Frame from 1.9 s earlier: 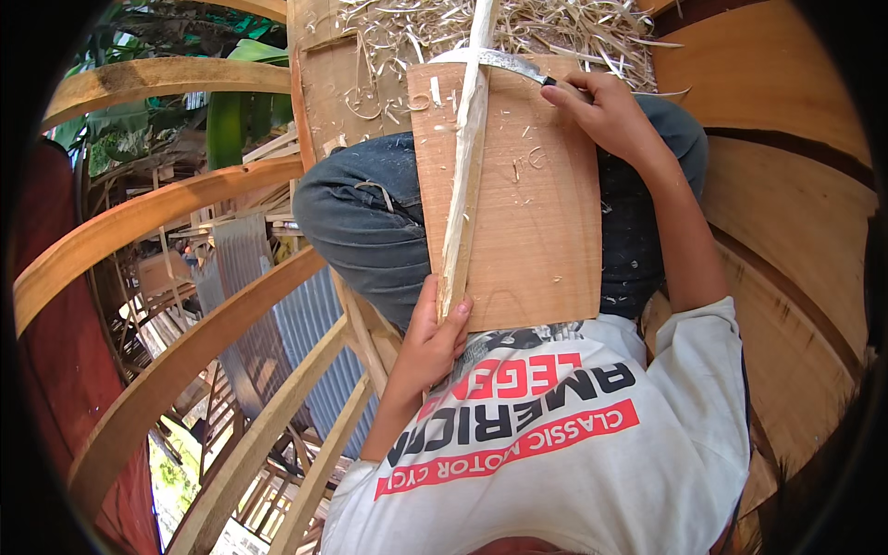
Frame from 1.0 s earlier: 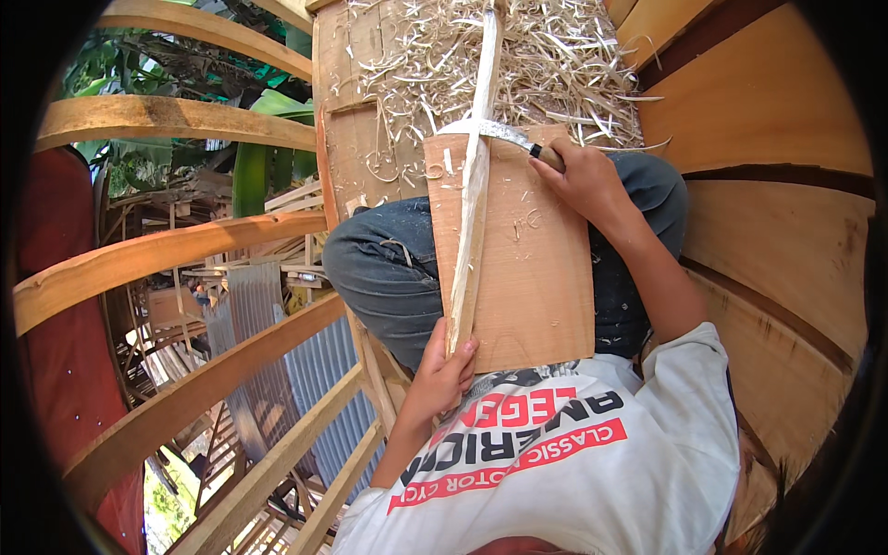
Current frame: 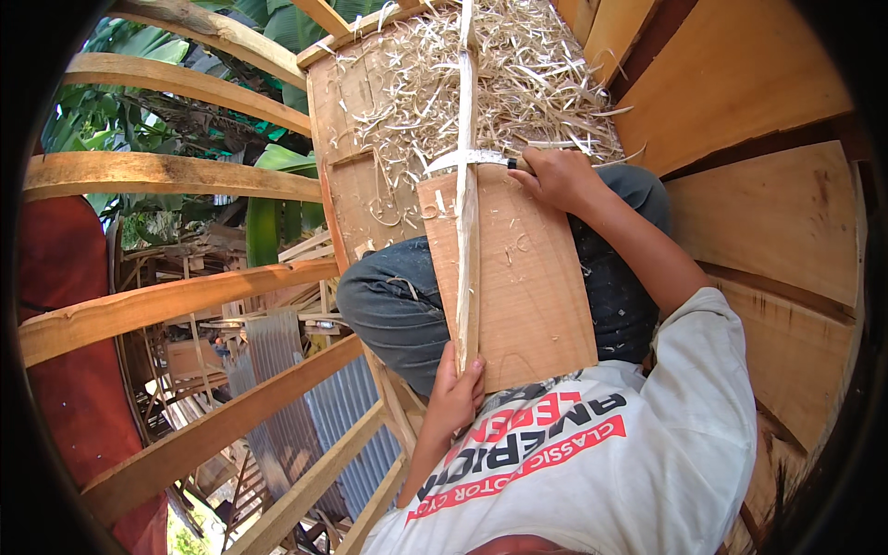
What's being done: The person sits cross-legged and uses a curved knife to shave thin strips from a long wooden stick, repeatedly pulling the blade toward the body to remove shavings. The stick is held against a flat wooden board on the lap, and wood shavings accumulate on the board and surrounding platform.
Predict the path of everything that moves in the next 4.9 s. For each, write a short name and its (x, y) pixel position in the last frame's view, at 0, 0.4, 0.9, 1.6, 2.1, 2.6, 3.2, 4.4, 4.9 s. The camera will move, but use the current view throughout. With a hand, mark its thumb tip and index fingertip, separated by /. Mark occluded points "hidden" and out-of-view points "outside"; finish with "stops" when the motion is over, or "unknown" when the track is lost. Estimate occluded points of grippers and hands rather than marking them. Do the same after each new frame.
left hand: (481, 363)/(476, 346) (479, 367)/(476, 346) (481, 366)/(477, 355) (483, 363)/(482, 344) (492, 368)/(488, 356) (493, 368)/(490, 357) (476, 378)/(476, 361) (474, 379)/(471, 372) (472, 378)/(471, 367)
right hand: (515, 173)/(538, 167) (516, 172)/(538, 161) (498, 191)/(523, 182) (511, 145)/(531, 132) (521, 142)/(548, 134) (522, 145)/(547, 137) (509, 156)/(525, 158) (512, 152)/(539, 170) (506, 127)/(527, 142)

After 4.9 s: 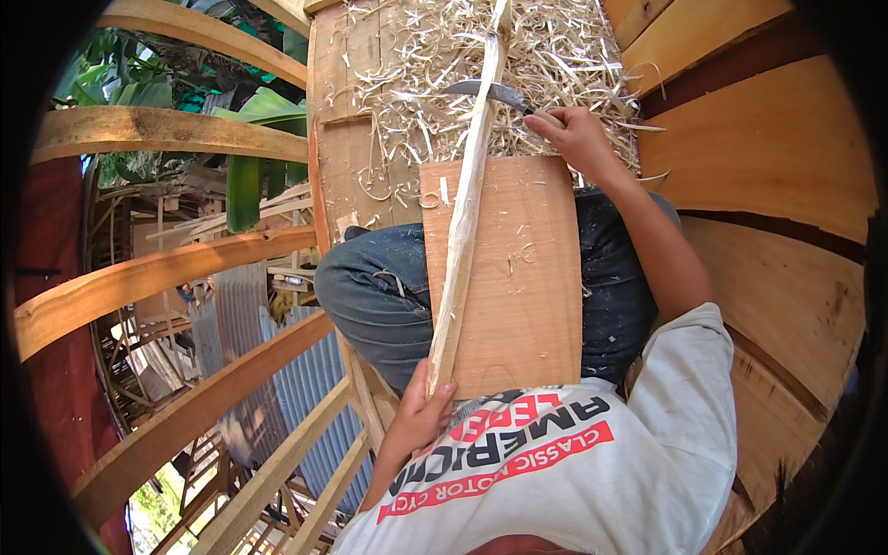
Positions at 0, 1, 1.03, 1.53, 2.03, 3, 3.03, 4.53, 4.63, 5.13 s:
left hand: (451, 384)/(451, 370) (444, 393)/(448, 368) (444, 393)/(448, 368) (442, 394)/(448, 373) (444, 396)/(446, 370) (427, 420)/(419, 418) (427, 419)/(419, 417) (435, 389)/(432, 387) (434, 389)/(431, 387) (429, 389)/(426, 394)
right hand: (529, 119)/(547, 138) (533, 105)/(549, 131) (531, 111)/(549, 137) (536, 111)/(551, 138) (560, 79)/(561, 89) (530, 214)/(561, 221) (527, 221)/(559, 226) (485, 116)/(538, 113) (488, 121)/(538, 121) (507, 158)/(526, 169)

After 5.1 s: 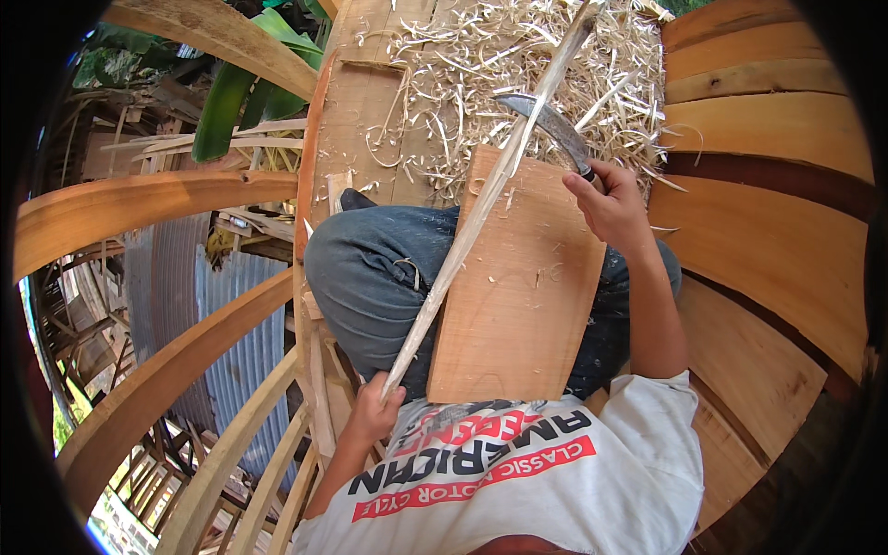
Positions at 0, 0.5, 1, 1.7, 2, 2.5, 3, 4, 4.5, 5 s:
left hand: (401, 388)/(394, 391) (399, 388)/(390, 391) (399, 385)/(390, 391) (393, 383)/(388, 393) (393, 382)/(387, 393) (394, 378)/(391, 392) (394, 378)/(389, 392) (393, 375)/(387, 394) stops
right hand: (566, 177)/(576, 192) (554, 185)/(567, 203) (561, 154)/(571, 171) (558, 131)/(577, 160) (577, 137)/(607, 168) (564, 113)/(578, 130) (577, 134)/(614, 158) (583, 151)/(612, 166) (597, 131)/(622, 152) (601, 131)/(622, 155)

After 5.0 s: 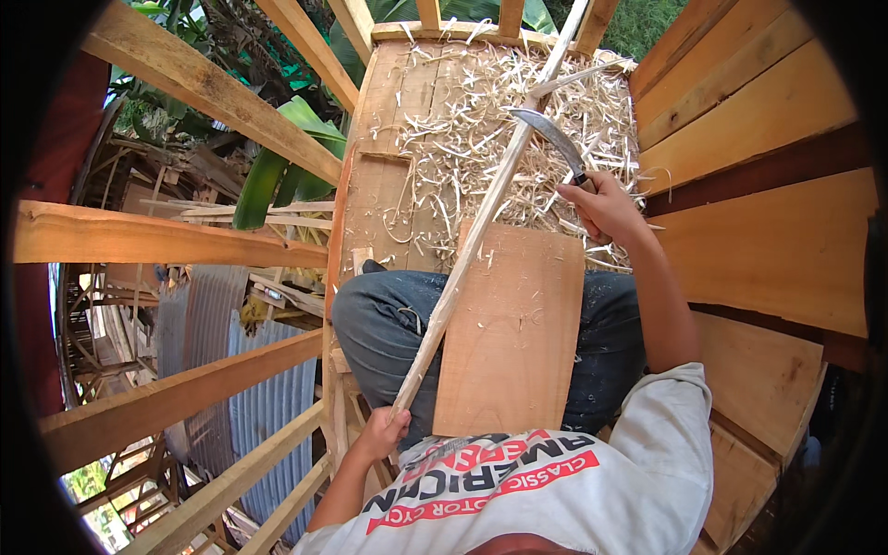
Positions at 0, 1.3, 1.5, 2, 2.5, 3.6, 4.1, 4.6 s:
left hand: (405, 412)/(401, 432) (421, 418)/(408, 428) (427, 418)/(409, 429) (430, 420)/(411, 428) stops
right hand: (560, 189)/(582, 206) (558, 234)/(561, 241) (542, 269)/(554, 274) (523, 313)/(548, 306) (516, 302)/(553, 294) (524, 230)/(565, 229) (533, 186)/(572, 192) (559, 201)/(586, 221)

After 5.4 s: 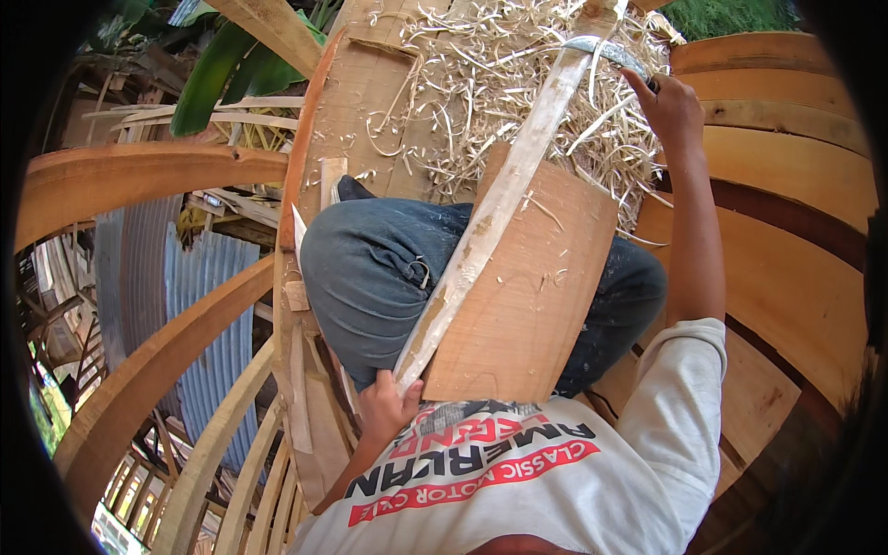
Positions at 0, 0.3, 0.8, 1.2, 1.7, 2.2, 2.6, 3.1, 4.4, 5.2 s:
left hand: (420, 381)/(394, 382) (421, 381)/(394, 372) (394, 376)/(386, 384) (379, 370)/(385, 383) (368, 367)/(383, 386) (368, 361)/(389, 387) (371, 362)/(397, 387) (369, 365)/(398, 388) (411, 376)/(401, 382) (418, 382)/(397, 381)
right hand: (620, 73)/(658, 107) (730, 88)/(731, 132) (566, 211)/(574, 225) (501, 280)/(534, 280) (492, 279)/(529, 281) (500, 230)/(547, 237) (552, 140)/(591, 170) (645, 129)/(646, 174) (523, 225)/(579, 232) (609, 179)/(624, 213)

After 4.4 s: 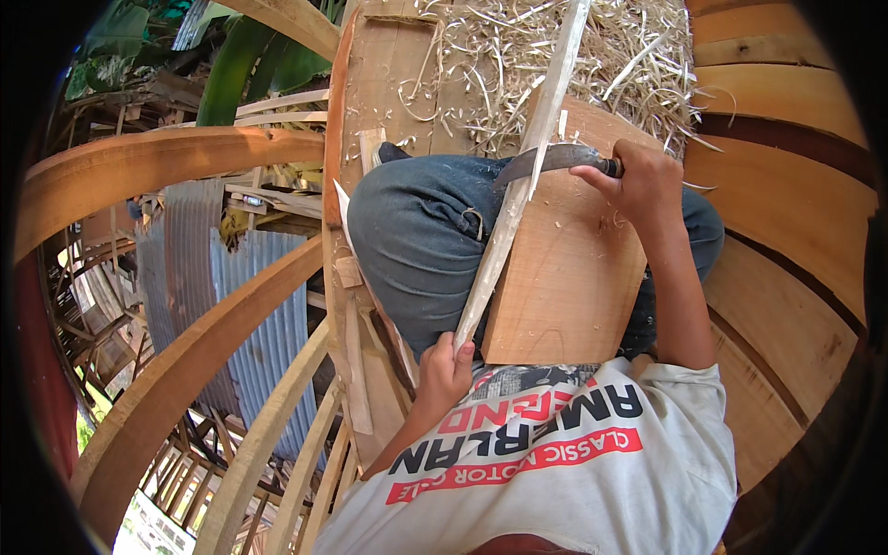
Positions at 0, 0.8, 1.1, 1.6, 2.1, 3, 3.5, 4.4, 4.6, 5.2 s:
left hand: (471, 340)/(461, 348) (479, 347)/(456, 349) (478, 348)/(454, 347) (483, 344)/(459, 347) (483, 344)/(459, 346) (460, 340)/(448, 346) (447, 339)/(436, 347) (435, 335)/(437, 347) stops
right hand: (571, 170)/(628, 174) (649, 116)/(670, 153) (572, 214)/(618, 219) (585, 131)/(642, 139) (614, 31)/(662, 63) (637, 50)/(639, 69) (606, 89)/(616, 113) (652, 51)/(649, 78) (644, 49)/(642, 77) (654, 52)/(652, 81)

